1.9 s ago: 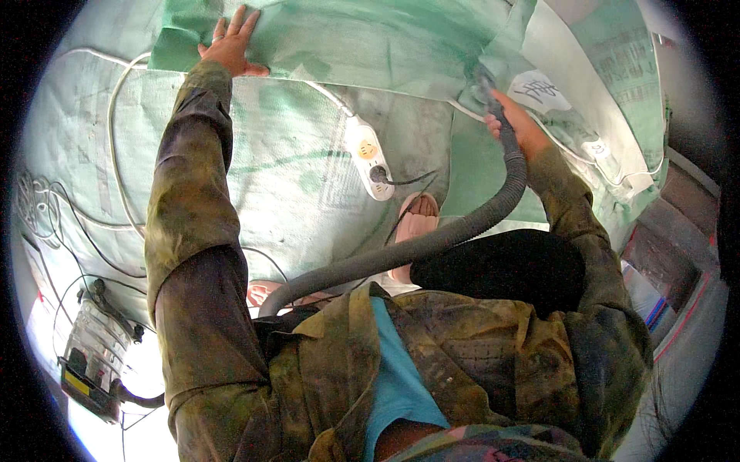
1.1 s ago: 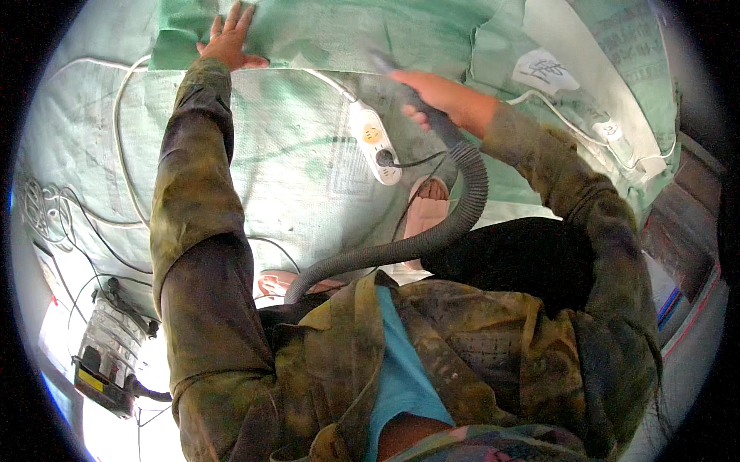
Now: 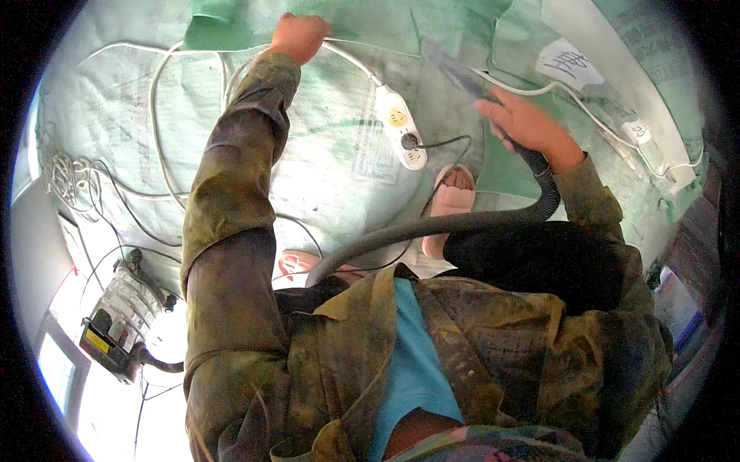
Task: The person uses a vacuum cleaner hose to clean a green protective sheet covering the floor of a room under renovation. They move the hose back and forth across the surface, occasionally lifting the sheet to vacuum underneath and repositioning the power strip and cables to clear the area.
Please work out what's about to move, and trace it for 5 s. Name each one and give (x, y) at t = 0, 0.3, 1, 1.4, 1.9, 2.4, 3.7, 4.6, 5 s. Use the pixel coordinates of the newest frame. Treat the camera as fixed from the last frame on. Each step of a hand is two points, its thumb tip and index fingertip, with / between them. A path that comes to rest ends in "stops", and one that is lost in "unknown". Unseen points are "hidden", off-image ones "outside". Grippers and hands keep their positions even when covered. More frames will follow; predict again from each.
gray vacuum hose with nozzle: (474, 219) (461, 222) (445, 170) (442, 198) (440, 193) (439, 200) (447, 217) (416, 210) (391, 167)
white power strip: (400, 127) (400, 127) (400, 127) (400, 127) (400, 127) (400, 127) (402, 142) (241, 257) (238, 270)
white power cable: (153, 110) (153, 110) (153, 110) (153, 110) (153, 110) (153, 110) (228, 116) (224, 175) (206, 197)
green protective sheet: (347, 21) (195, 8) outside outside outside stops
left hand: (319, 40)/(327, 29) outside outside outside (454, 116)/(478, 91) (464, 129)/(445, 78) (396, 124)/(409, 108) (234, 237)/(234, 239) (224, 263)/(226, 256)
right hand: (478, 103)/(481, 104) (485, 111)/(493, 112) (432, 21)/outside (429, 70)/(427, 34) (476, 117)/(489, 91) (465, 122)/(473, 84) (463, 101)/(452, 68) (435, 141)/(396, 138) (395, 91)/(352, 91)

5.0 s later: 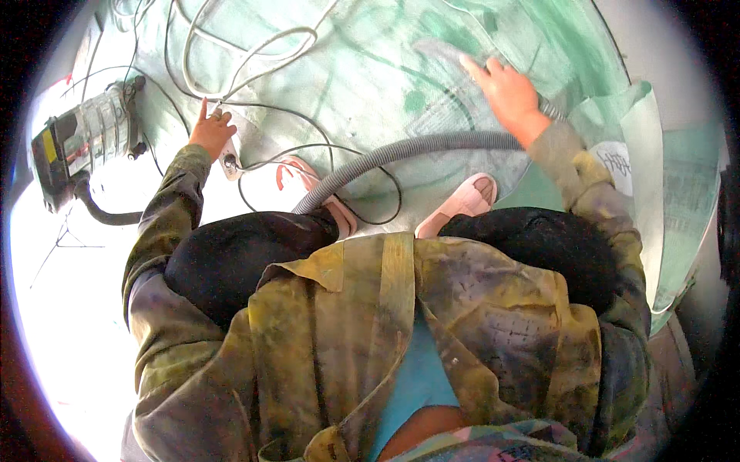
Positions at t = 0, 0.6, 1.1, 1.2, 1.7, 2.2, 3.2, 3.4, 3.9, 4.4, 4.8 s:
gray vacuum hose with nozzle: (451, 141) (439, 164) (436, 160) (442, 160) (427, 123) (409, 129) (415, 127) (409, 124) (389, 119) (364, 125) (366, 112)
white power strip: (230, 152) (207, 180) hidden hidden hidden hidden hidden hidden hidden hidden hidden
white power cable: (237, 72) (209, 99) (288, 59) (291, 57) (250, 87) (234, 89) (222, 88) (221, 88) (215, 90) (216, 92) (166, 60)
left hand: (222, 137)/(228, 132) (200, 112)/(203, 110) (291, 63)/(297, 48) (289, 58)/(292, 51) outside (156, 13)/(166, 13) (128, 28)/(138, 22) (126, 28)/(136, 22) (122, 47)/(130, 40) (123, 53)/(131, 47) (117, 61)/(124, 55)
right hand: (495, 87)/(465, 61) (465, 102)/(448, 71) (429, 65)/(420, 34) (455, 80)/(446, 47) outside (377, 31)/(363, 5) outside outside outside (274, 30)/(265, 9) outside

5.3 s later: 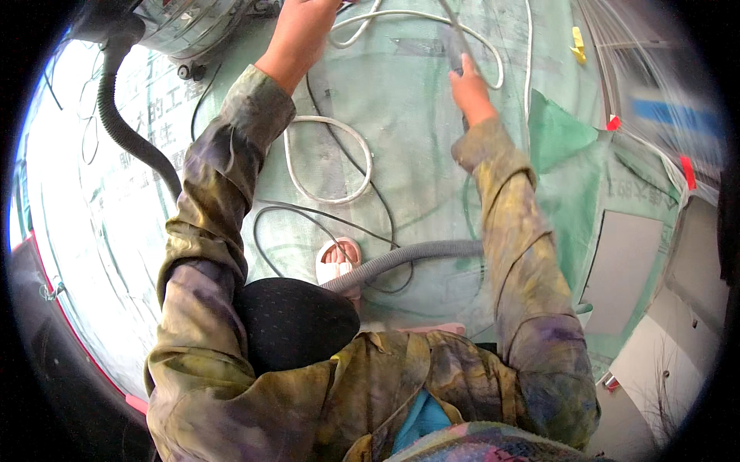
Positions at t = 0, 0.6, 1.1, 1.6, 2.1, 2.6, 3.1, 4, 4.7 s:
gray vacuum hose with nozzle: (434, 248) (428, 238) (438, 275) (431, 280) (423, 281) (414, 281) (414, 278) (415, 280) (405, 271)
white power cable: (341, 42) (329, 50) (324, 124) (334, 125) (368, 170) (325, 128) (312, 101) (292, 123) (300, 107)
black power cord: (376, 236) (376, 236) (376, 236) (376, 236) (376, 236) (352, 226) (357, 205) (356, 210) (354, 212)
left hand: outside outside (316, 21)/(321, 25) (325, 71)/(325, 68) (344, 190)/(355, 169) (314, 156)/(315, 143) (296, 133)/(298, 120) (286, 141)/(302, 114) (284, 137)/(286, 126)
right hand: (453, 74)/(468, 54) (411, 86)/(417, 62) (462, 221)/(459, 191) (440, 213)/(438, 184) (455, 253)/(451, 226) (438, 247)/(430, 220) (407, 155)/(410, 126) (438, 246)/(424, 223) (363, 156)/(357, 127)

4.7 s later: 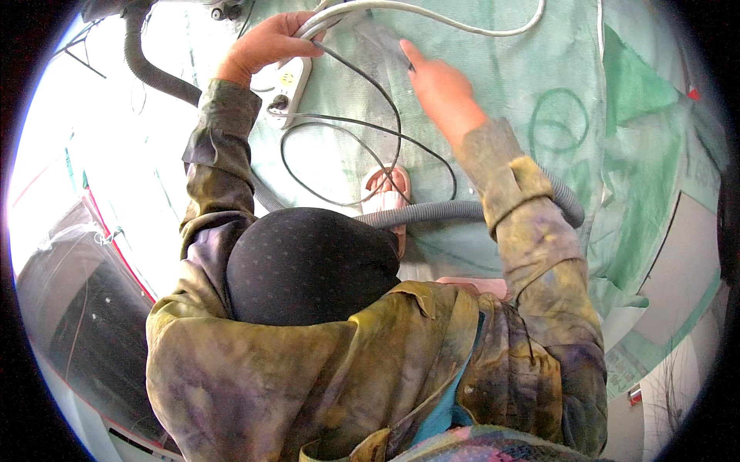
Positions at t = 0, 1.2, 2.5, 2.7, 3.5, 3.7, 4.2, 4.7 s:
gray vacuum hose with nozzle: (457, 209) (475, 219) (491, 247) (491, 249) (492, 267) (493, 271) (502, 274) (493, 273)
white power cable: (324, 17) (383, 63) (421, 76) stops
black power cord: (397, 132) (438, 156) (458, 183) (461, 190) (498, 224) (532, 216) stops
left hand: (317, 52)/(318, 42) (365, 84)/(365, 71) (416, 182)/(422, 183) (425, 173)/(432, 174) (464, 163)/(470, 168) (481, 220)/(487, 213) (461, 225)/(480, 231) (446, 218)/(474, 224)
right hand: (415, 75)/(407, 44) (509, 169)/(502, 136) (537, 243)/(544, 217) (539, 246)/(546, 220) (550, 302)/(562, 282) (549, 300)/(564, 282) (540, 285)/(551, 265) (523, 285)/(528, 264)

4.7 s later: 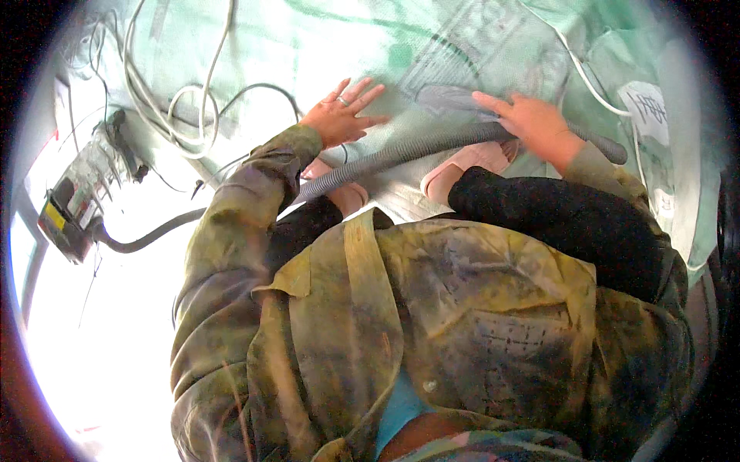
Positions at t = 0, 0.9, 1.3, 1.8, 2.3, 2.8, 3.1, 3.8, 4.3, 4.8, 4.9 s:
gray vacuum hose with nozzle: (451, 139) (405, 134) (379, 142) (502, 218) (523, 236) (536, 222) (545, 200) (534, 204) (536, 209) (538, 205) (543, 202)
left hand: (363, 135)/(389, 115) (373, 88)/(404, 78) (399, 93)/(426, 82) (434, 92)/(456, 80) (527, 108)/(550, 120) (522, 120)/(537, 123) (528, 122)/(540, 127) (525, 136)/(527, 139) stops
right hand: (507, 120)/(479, 95) (584, 173)/(596, 171) (605, 161)/(609, 164) (602, 191)/(602, 192) (586, 178)/(596, 172) (631, 218)/(626, 207) (633, 202)/(631, 191) (619, 196)/(621, 198) (618, 214)/(623, 215) (621, 208)/(627, 211) (624, 209)/(629, 209)

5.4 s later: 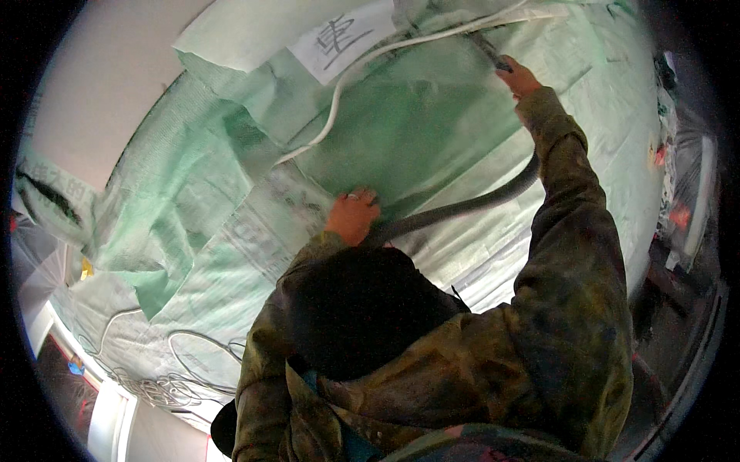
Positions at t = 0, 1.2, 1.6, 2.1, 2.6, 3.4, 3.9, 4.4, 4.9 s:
gray vacuum hose with nozzle: (491, 199) (500, 247) (475, 253) (469, 261) (466, 236) (467, 251) (455, 219) (480, 241) (488, 249)
green and white sheet with paper label: (330, 35) (330, 35) (330, 35) (329, 35) (303, 4) (325, 41) stops
left hand: (367, 218)/(376, 210) (376, 215)/(380, 209) (275, 120)/(257, 112) (250, 82)/(251, 87) outside (311, 120)/(270, 89) (337, 175)/(345, 141) unknown
right hand: (501, 73)/(504, 58) (525, 133)/(535, 115) (494, 116)/(504, 90) (466, 127)/(476, 96) (457, 85)/(464, 60) (423, 141)/(420, 113) (420, 105)/(411, 79) (462, 105)/(462, 83) (456, 105)/(452, 81)

